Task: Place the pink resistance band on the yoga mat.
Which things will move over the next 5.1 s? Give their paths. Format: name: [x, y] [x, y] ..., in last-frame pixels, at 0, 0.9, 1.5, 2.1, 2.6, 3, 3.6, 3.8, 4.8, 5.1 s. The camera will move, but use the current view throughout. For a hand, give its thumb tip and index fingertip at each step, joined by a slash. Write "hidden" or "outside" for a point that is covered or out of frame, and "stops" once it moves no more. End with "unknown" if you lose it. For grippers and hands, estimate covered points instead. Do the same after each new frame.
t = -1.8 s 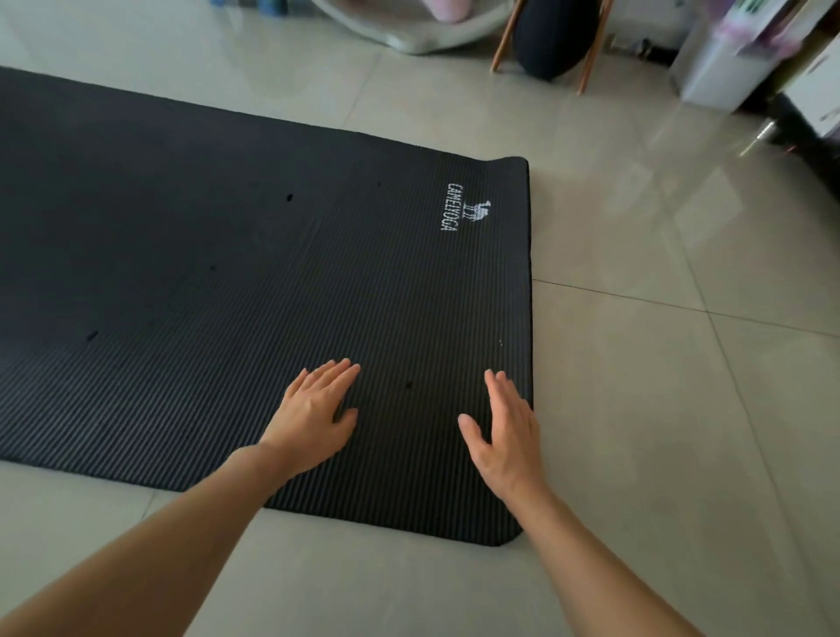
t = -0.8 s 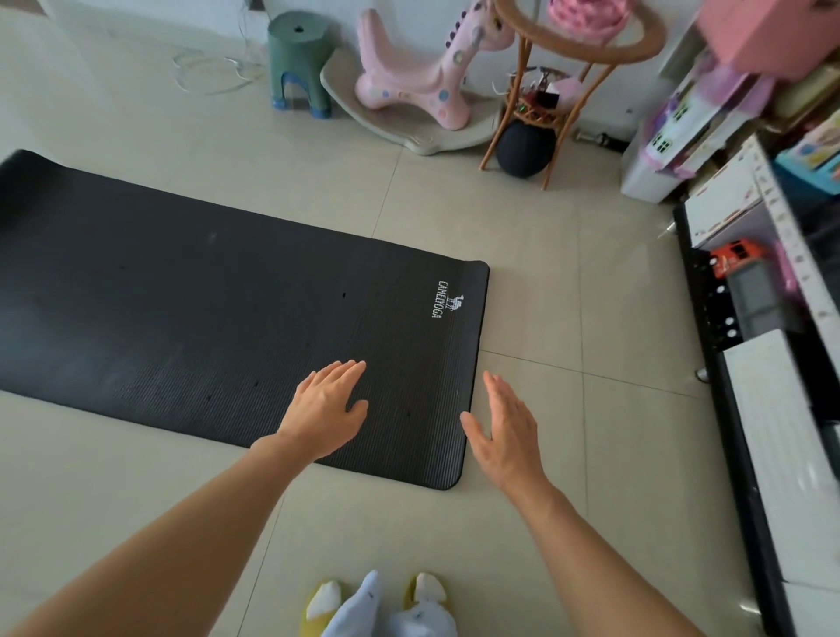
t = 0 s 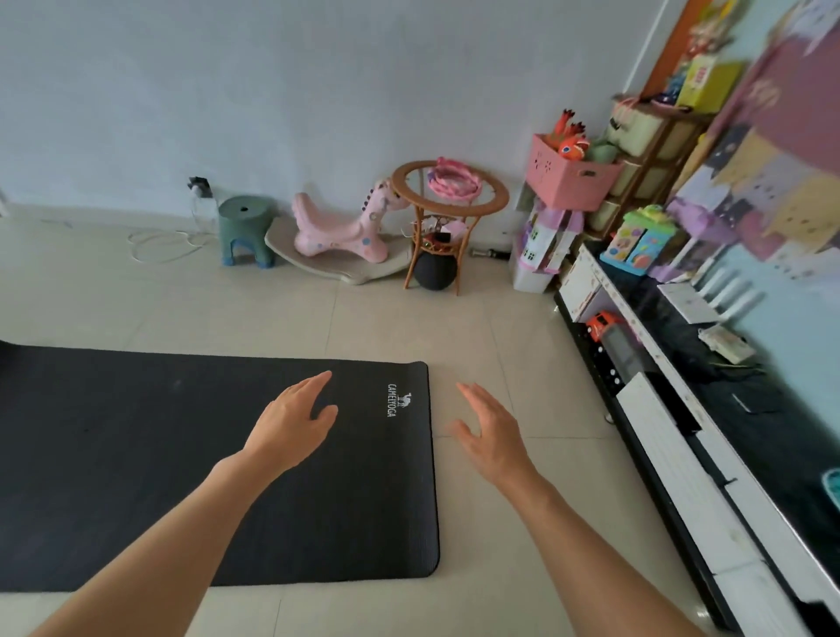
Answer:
pink resistance band with black handles: [633, 101] [633, 101] [633, 101] [633, 101] [633, 101] [633, 101] [633, 101] [639, 106] [609, 103] [569, 122]
left hand: [333, 401]/[328, 364] [604, 266]/[600, 243] [636, 227]/[633, 214] [636, 173]/[638, 166] [633, 142]/[630, 135] [620, 121]/[620, 119] [614, 94]/[614, 88] [611, 92]/[610, 85] [584, 110]/[580, 106] [565, 120]/[571, 115]
right hand: [452, 416]/[457, 378] [695, 281]/[694, 258] [705, 236]/[705, 223] [678, 185]/[678, 178] [663, 145]/[662, 137] [640, 123]/[640, 117] [634, 98]/[634, 95] [635, 92]/[642, 90] [619, 91]/[618, 84] [589, 105]/[588, 93]

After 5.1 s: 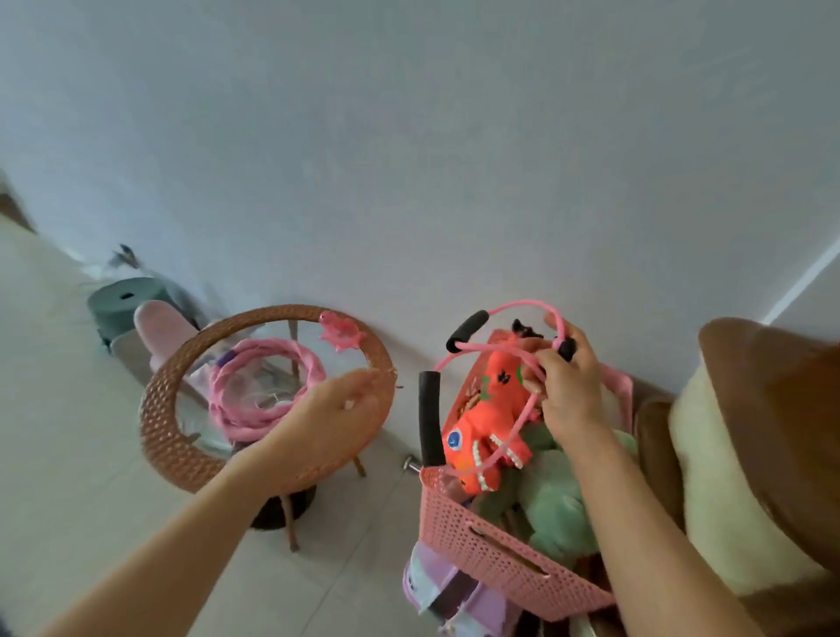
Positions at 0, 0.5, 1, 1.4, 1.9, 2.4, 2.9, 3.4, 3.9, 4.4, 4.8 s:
pink resistance band with black handles: [499, 368] [246, 431] outside outside outside hidden hidden hidden hidden hidden hidden
left hand: [372, 396]/[393, 390] [80, 523]/[103, 483] outside unknown
right hand: [536, 357]/[539, 318] [267, 424]/[256, 389] outside outside outside unknown

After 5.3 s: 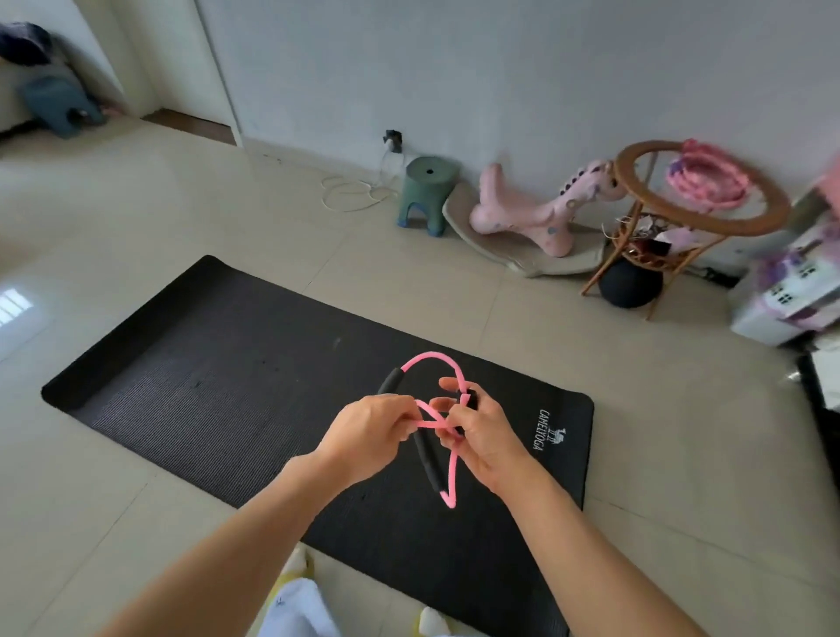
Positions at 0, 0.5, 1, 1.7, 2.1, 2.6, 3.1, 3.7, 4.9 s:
pink resistance band with black handles: [433, 418] [380, 404] [348, 410] [369, 437] [374, 447] [385, 444] [365, 473] stops
left hand: [406, 413]/[413, 425] [318, 331]/[324, 344] [287, 343]/[289, 354] [323, 403]/[326, 407] [337, 420]/[336, 423] [337, 448]/[354, 430] [334, 463]/[351, 444] [315, 441]/[335, 420] [211, 367]/[233, 332]
right hand: [441, 413]/[433, 387] [356, 381]/[369, 381] [377, 449]/[374, 450] [403, 454]/[403, 453] [400, 459]/[401, 457] [396, 468]/[406, 459] [378, 499]/[396, 480] [381, 481]/[402, 460] [321, 424]/[349, 382]

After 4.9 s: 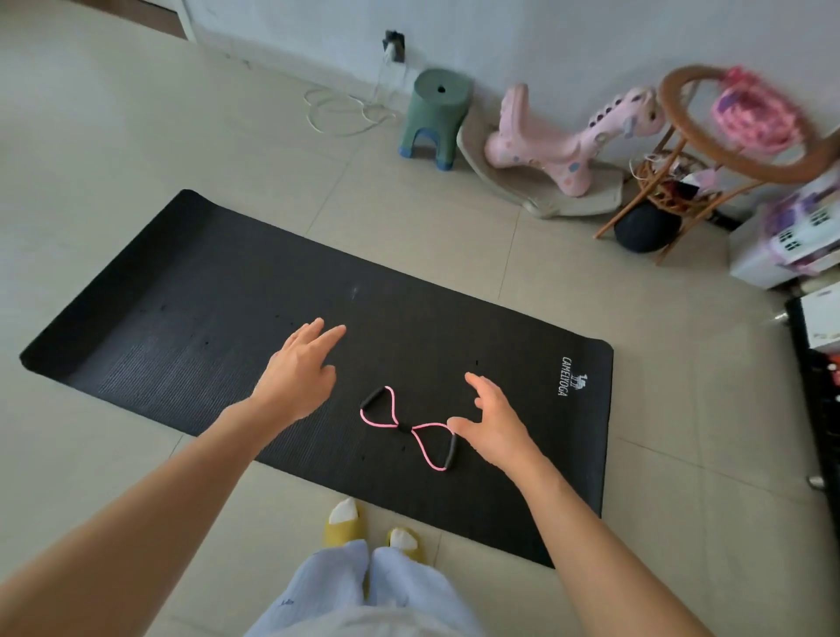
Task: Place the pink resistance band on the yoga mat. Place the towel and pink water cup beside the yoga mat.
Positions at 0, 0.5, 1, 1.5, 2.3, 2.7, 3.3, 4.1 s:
left hand: [325, 359]/[338, 316] [226, 413]/[222, 357] outside unknown
right hand: [449, 417]/[465, 368] [403, 380]/[405, 329] [161, 479]/[141, 421] outside unknown

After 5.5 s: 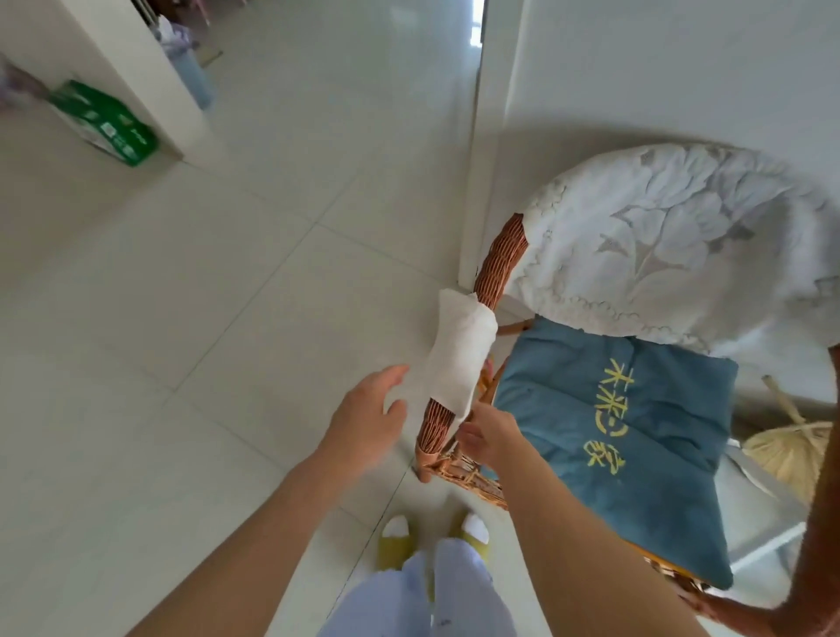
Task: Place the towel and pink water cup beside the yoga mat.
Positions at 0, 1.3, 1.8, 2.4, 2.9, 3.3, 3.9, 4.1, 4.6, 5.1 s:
small white towel: [459, 349] [527, 284] [485, 282] [761, 436] outside outside outside outside outside [482, 632]
left hand: [397, 395]/[404, 357] [539, 423]/[562, 326] [484, 256]/[536, 261] [783, 364]/[829, 357] outside outside outside outside outside outside
right hand: [466, 412]/[467, 417] [498, 289]/[516, 264] [493, 335]/[496, 325] [800, 485]/[795, 488] outside outside outside outside outside outside

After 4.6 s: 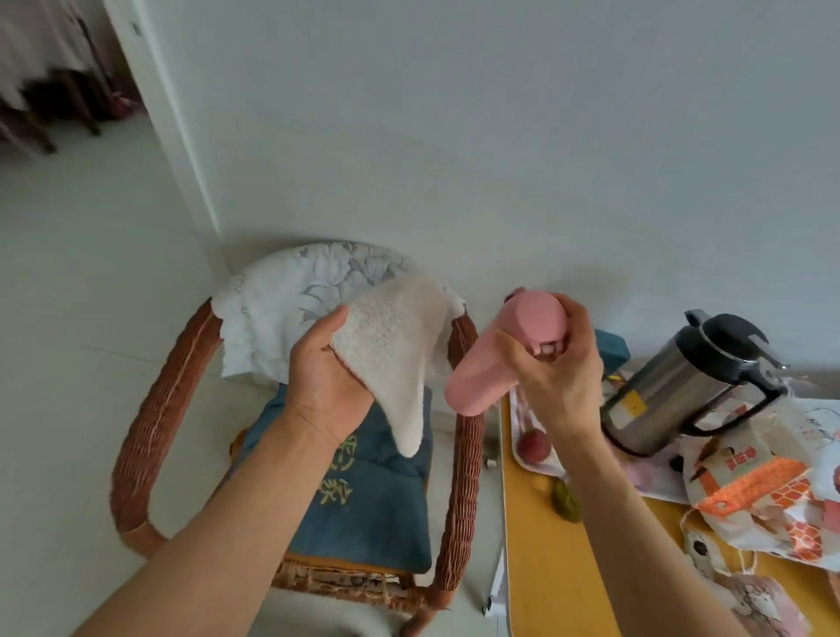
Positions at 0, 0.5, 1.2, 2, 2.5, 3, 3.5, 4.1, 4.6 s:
small white towel: [395, 348] outside hidden hidden hidden hidden hidden hidden hidden
pink water bottle: [505, 352] [72, 415] hidden hidden hidden hidden hidden hidden hidden
left hand: [352, 308]/[385, 295] outside unknown
right hand: [493, 339]/[543, 302] outside/[44, 331] unknown

